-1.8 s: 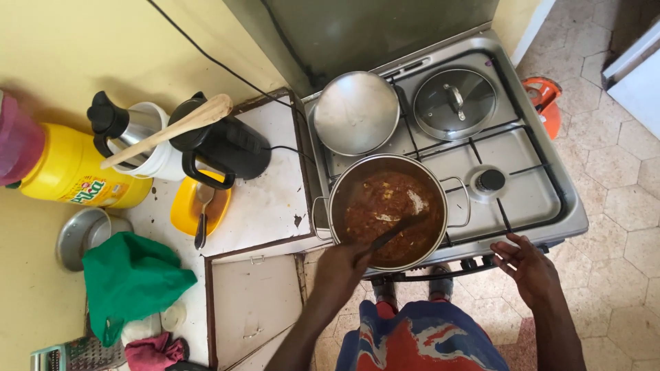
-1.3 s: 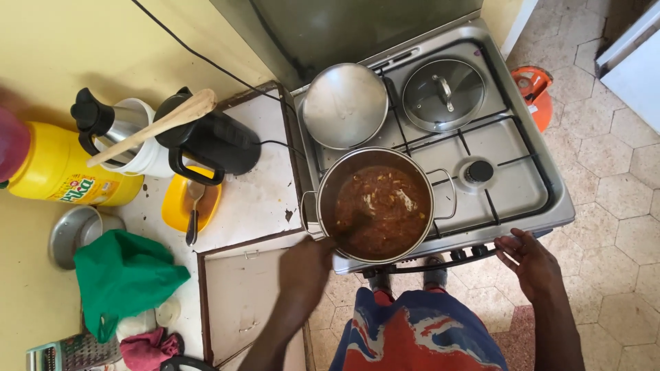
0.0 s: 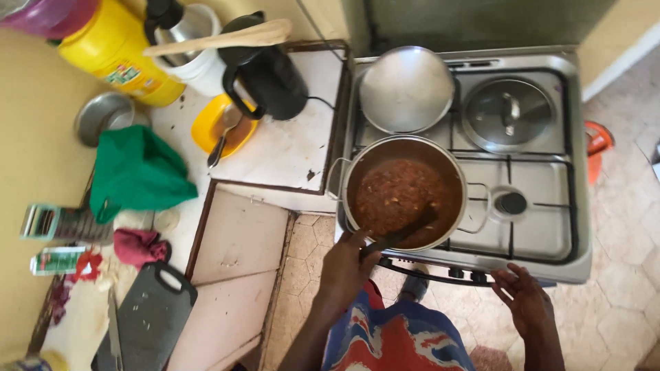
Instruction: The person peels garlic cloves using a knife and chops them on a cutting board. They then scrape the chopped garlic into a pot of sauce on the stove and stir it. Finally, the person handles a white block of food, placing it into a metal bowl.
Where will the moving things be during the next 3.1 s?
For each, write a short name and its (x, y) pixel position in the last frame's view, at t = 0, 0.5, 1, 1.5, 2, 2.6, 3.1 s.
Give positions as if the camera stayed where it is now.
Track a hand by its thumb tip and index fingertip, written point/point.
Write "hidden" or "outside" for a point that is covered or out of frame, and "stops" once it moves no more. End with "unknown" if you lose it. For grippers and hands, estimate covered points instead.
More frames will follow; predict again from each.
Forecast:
dark cooking spatula: (400, 233) (399, 195) (399, 195) (399, 195) hidden hidden hidden
green fabric bag: (137, 172) (137, 172) (137, 172) (137, 172) (137, 172) (170, 141) (154, 147)
pink-red cloth: (139, 247) (139, 247) (139, 247) (139, 247) (139, 247) (130, 238) (112, 245)
white plastic packet of food: (133, 220) (133, 220) (133, 220) (133, 220) (133, 220) (133, 220) (143, 209)
left hand: (377, 249)/(371, 230) (300, 257)/(286, 237) (250, 301)/(247, 277) (210, 272)/(215, 254) (160, 281)/(159, 280) (101, 229)/(94, 226) (163, 214)/(125, 203)
right hand: (520, 267)/(507, 266) (429, 268)/(425, 276) (293, 264)/(288, 262) (265, 241)/(265, 238) (154, 225)/(155, 220) (170, 166)/(179, 151) (159, 176)/(168, 157)

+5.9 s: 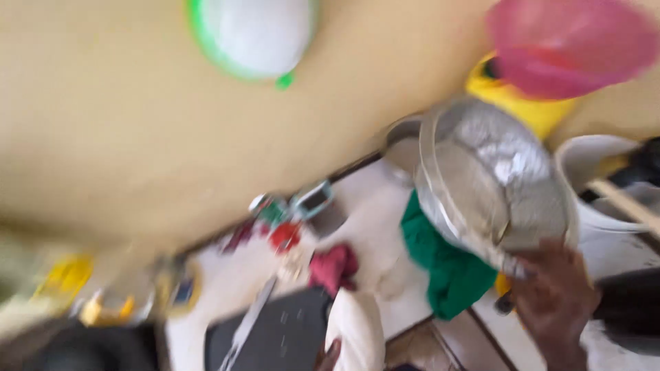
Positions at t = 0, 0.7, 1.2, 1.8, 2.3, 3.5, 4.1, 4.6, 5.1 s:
white plastic packet of food: (355, 330) outside outside outside outside (311, 369) (262, 318) (267, 325) (267, 325)
metal colander bowl: (495, 185) (318, 351) (273, 336) stops
steel kitchen knife: (247, 323) (247, 323) (247, 323) (251, 318) (240, 348) (209, 353) (227, 327) (227, 330) (226, 284)
left hand: (336, 344)/(320, 333) outside outside outside/(217, 348) outside outside outside/(218, 367) (211, 359)/(198, 337) outside/(322, 359)
right hand: (526, 265)/(515, 257) outside outside outside outside/(317, 363) outside/(321, 351) (267, 345)/(265, 305) outside outside

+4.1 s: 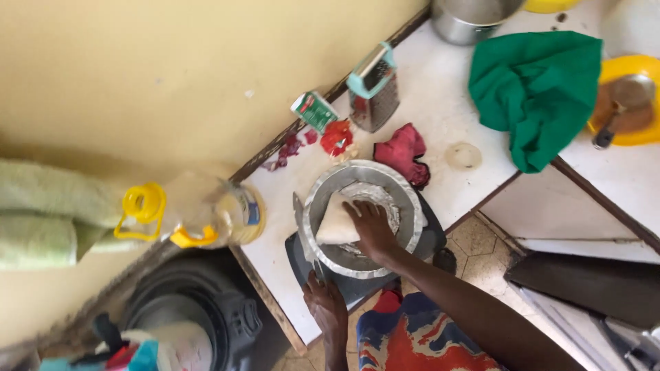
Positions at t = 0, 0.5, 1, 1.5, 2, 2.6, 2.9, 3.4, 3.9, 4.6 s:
white cabinet door: (583, 247) (583, 247) (583, 247) (583, 247) (583, 247) (583, 247) (548, 208) (569, 299) (572, 285) (572, 285)
left hand: (326, 281)/(314, 270) (304, 266)/(283, 251) (434, 252)/(430, 231) (473, 287)/(464, 267) (518, 216)/(495, 205) (500, 189)/(489, 175) (480, 209)/(482, 210) (534, 337)/(540, 332) (488, 330)/(482, 314) (568, 184)/(568, 187)
right hand: (355, 241)/(345, 204) (453, 267)/(459, 242) (530, 287)/(537, 266) (583, 263)/(606, 245) (591, 207)/(619, 207) (596, 204)/(623, 207) (609, 200)/(626, 207) (622, 194)/(635, 207) (615, 198)/(631, 224) (612, 198)/(632, 219)

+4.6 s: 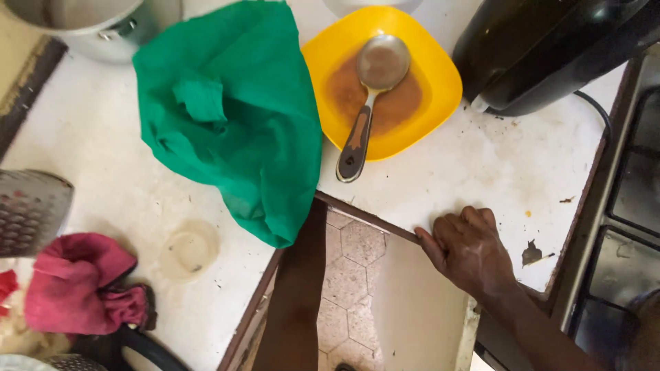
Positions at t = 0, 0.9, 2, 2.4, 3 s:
white cabinet door: (425, 309) (425, 309) (348, 310) outside outside
clear plastic measuring jug: hidden (306, 320) (121, 370) outside outside
left hand: (399, 183)/(401, 186) (308, 358)/(314, 342) outside outside outside
right hand: (416, 229)/(447, 253) (419, 235)/(447, 250) (300, 314)/(342, 279) outside/(233, 333) outside

